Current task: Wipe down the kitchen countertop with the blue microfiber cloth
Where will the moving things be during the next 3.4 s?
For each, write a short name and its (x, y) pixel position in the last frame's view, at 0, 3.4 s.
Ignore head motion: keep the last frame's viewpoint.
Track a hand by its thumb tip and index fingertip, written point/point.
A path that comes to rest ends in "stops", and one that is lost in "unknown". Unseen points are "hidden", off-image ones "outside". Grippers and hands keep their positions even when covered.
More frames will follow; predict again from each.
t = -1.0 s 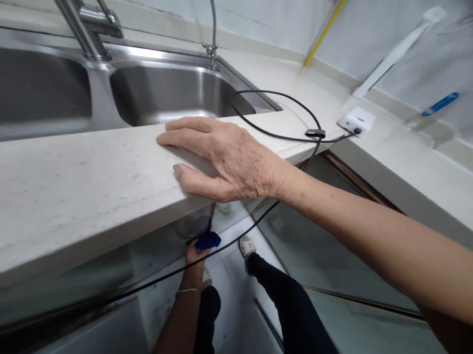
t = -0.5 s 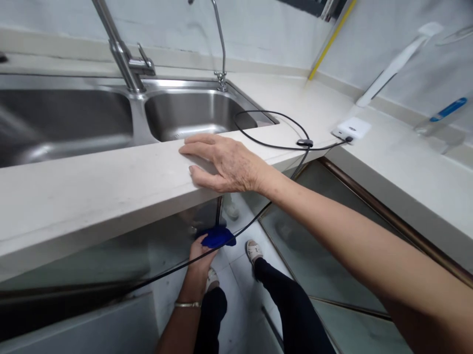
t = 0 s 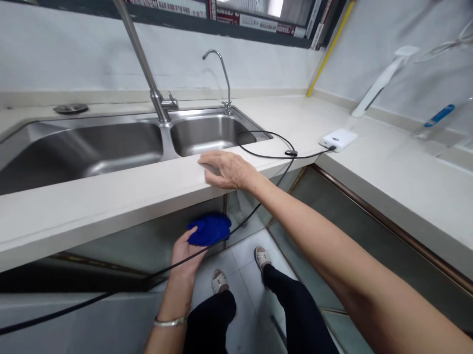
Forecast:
blue microfiber cloth: (210, 230) outside
left hand: (194, 229)/(193, 222) outside
right hand: (209, 173)/(200, 167) outside/(267, 345)

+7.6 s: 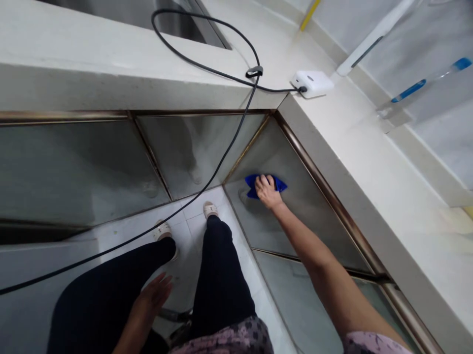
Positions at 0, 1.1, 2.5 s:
blue microfiber cloth: (265, 185) (323, 277) (258, 245)
left hand: (159, 278)/(164, 274) (175, 281)/(178, 268) (172, 286)/(175, 282)
right hand: (259, 187)/(254, 181) (319, 284)/(310, 270) (243, 251)/(243, 245)

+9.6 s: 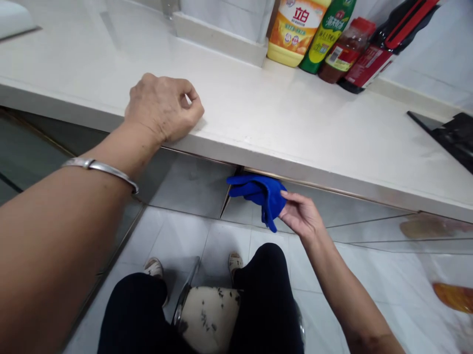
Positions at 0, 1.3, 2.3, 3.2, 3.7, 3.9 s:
blue microfiber cloth: (262, 196) (238, 220) (262, 248) (219, 220) (223, 212) (225, 208)
left hand: (200, 106)/(197, 107) (192, 104)/(198, 111) (191, 102)/(198, 109) (191, 101)/(192, 110) (189, 99)/(191, 109) (190, 98)/(188, 109)
right hand: (277, 195)/(278, 189) (245, 216)/(245, 216) (272, 238)/(269, 239) (224, 209)/(224, 209) unknown

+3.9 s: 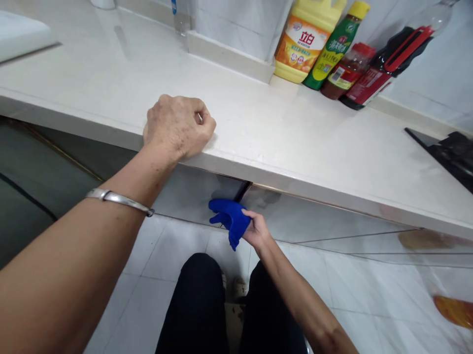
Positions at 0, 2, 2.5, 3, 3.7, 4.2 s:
blue microfiber cloth: (231, 219) (380, 224) (435, 259) (416, 212) (247, 145) (299, 130)
right hand: (241, 212)/(241, 210) (380, 224)/(378, 217) outside/(470, 253) (441, 192)/(429, 187) (221, 134)/(230, 137) (284, 118)/(280, 112)

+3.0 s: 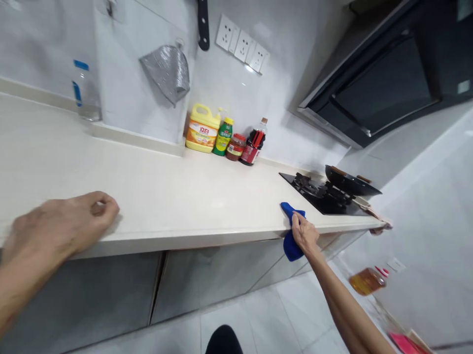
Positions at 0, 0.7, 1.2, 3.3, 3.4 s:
blue microfiber cloth: (293, 232) (158, 222) (208, 195) (269, 208) (271, 208)
right hand: (294, 216)/(292, 214) (127, 220)/(139, 218) (193, 190)/(191, 185) (268, 209)/(267, 206) (270, 204)/(268, 204)

